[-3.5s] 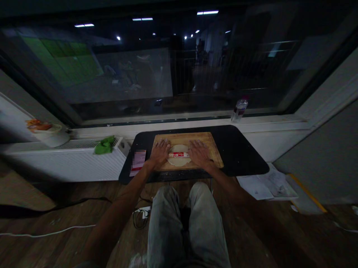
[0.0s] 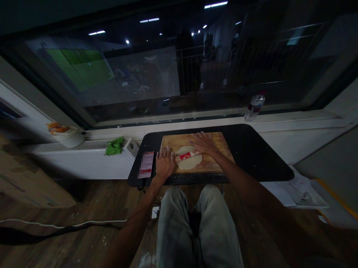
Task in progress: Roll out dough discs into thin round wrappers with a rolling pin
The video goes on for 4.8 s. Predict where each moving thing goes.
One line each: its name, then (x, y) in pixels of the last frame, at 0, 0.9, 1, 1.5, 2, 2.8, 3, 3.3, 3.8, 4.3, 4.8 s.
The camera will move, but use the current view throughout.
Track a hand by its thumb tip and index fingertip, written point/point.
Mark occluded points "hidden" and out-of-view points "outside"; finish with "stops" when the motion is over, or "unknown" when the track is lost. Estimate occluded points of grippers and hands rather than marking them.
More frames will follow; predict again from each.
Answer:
wooden rolling pin with red label: (186, 156) (188, 159) (189, 159) (192, 157) (186, 158) (186, 150) (187, 148) (187, 147) (188, 147) (184, 144) (189, 139)
left hand: (172, 154)/(170, 146) (182, 168)/(174, 156) (183, 169)/(175, 158) (185, 169)/(179, 156) (176, 161)/(176, 154) (172, 143)/(173, 137) (174, 139)/(175, 134) (176, 136)/(176, 133) (178, 134)/(179, 131) (174, 147)/(176, 148) (178, 148)/(178, 149)
right hand: (189, 141)/(192, 134) (190, 145)/(187, 138) (190, 145)/(188, 139) (197, 148)/(194, 146) (197, 158)/(194, 157) (196, 142)/(194, 140) (197, 139)/(196, 138) (196, 136)/(196, 135) (191, 148)/(191, 142) (192, 150)/(189, 146) (194, 145)/(193, 142)

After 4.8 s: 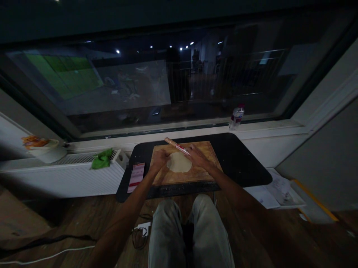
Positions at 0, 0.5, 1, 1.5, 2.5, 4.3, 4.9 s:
wooden rolling pin with red label: (180, 148) (181, 149) (181, 149) (176, 140) (164, 143) (177, 153) (179, 157)
left hand: (170, 157)/(169, 159) (169, 159)/(168, 158) (168, 159)/(167, 158) (169, 155)/(165, 154) (170, 156)/(169, 160) (166, 146)/(164, 148) (174, 145)/(174, 142)
right hand: (185, 154)/(183, 151) (185, 154)/(183, 151) (184, 154)/(183, 151) (180, 151)/(177, 151) (169, 156)/(168, 156) (186, 160)/(180, 154) (185, 157)/(184, 150)

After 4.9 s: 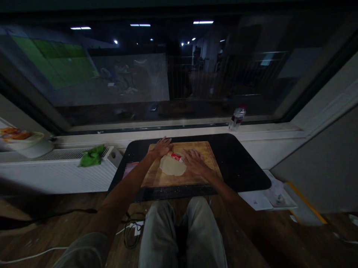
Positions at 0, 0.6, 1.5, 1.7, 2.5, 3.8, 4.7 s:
wooden rolling pin with red label: (176, 157) (173, 159) (173, 163) (172, 164) (174, 159) (175, 161) (172, 167)
left hand: (171, 144)/(171, 141) (163, 149)/(165, 146) (158, 165)/(158, 156) (159, 170)/(157, 161) (160, 153)/(165, 144) (167, 150)/(169, 144) (161, 167)/(161, 158)
right hand: (182, 157)/(182, 150) (180, 158)/(179, 153) (178, 155)/(175, 148) (176, 154)/(174, 146) (180, 157)/(182, 148) (179, 156)/(179, 149) (178, 160)/(178, 152)

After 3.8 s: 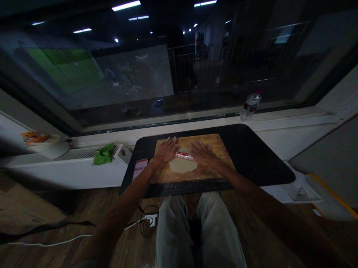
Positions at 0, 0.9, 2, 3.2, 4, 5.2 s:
wooden rolling pin with red label: (184, 156) (181, 163) (184, 169) (184, 155) (186, 159) (184, 163)
left hand: (175, 145)/(176, 138) (170, 163)/(169, 153) (174, 172)/(174, 163) (175, 143)/(173, 139) (172, 153)/(171, 148) (170, 158)/(170, 148)
right hand: (188, 151)/(187, 144) (187, 155)/(186, 147) (191, 162)/(192, 151) (187, 137)/(187, 136) unknown

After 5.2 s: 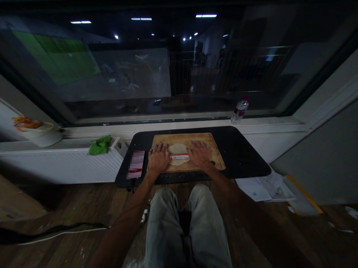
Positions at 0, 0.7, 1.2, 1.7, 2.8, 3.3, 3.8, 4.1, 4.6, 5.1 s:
left hand: (167, 152)/(167, 144) (169, 140)/(168, 135) (169, 141)/(168, 139) (168, 147)/(168, 145) (169, 149)/(168, 146) (168, 144)/(167, 144) (170, 142)/(168, 141) (169, 142)/(168, 142) (169, 147)/(168, 147) (170, 152)/(170, 149)
right hand: (187, 147)/(190, 141) (184, 135)/(187, 133) (184, 137)/(188, 135) (185, 146)/(188, 141) (186, 148)/(188, 144) (185, 143)/(188, 137) (184, 140)/(188, 136) (185, 141)/(188, 137) (186, 146)/(188, 143) (188, 149)/(188, 143)

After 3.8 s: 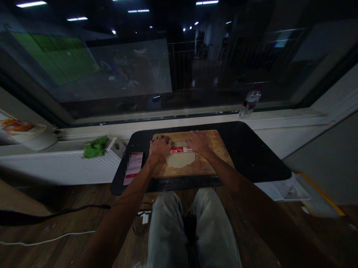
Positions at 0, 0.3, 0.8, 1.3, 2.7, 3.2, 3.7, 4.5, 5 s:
wooden rolling pin with red label: (179, 150) (179, 151) (179, 154) (181, 156) (180, 152) (180, 147) (179, 148) (180, 154) (182, 157)
left hand: (170, 140)/(168, 140) (170, 141)/(168, 141) (170, 147)/(169, 147) (171, 152)/(171, 149) (170, 144)/(169, 144) (170, 138)/(168, 139) (170, 138)/(169, 139) (171, 150)/(171, 148) (169, 154)/(169, 154)
right hand: (186, 138)/(190, 134) (188, 139)/(191, 135) (189, 145)/(191, 141) (191, 149)/(191, 141) (189, 142)/(191, 134) (188, 135)/(190, 131) (188, 136)/(191, 134) (191, 147)/(191, 142) (191, 154)/(193, 146)

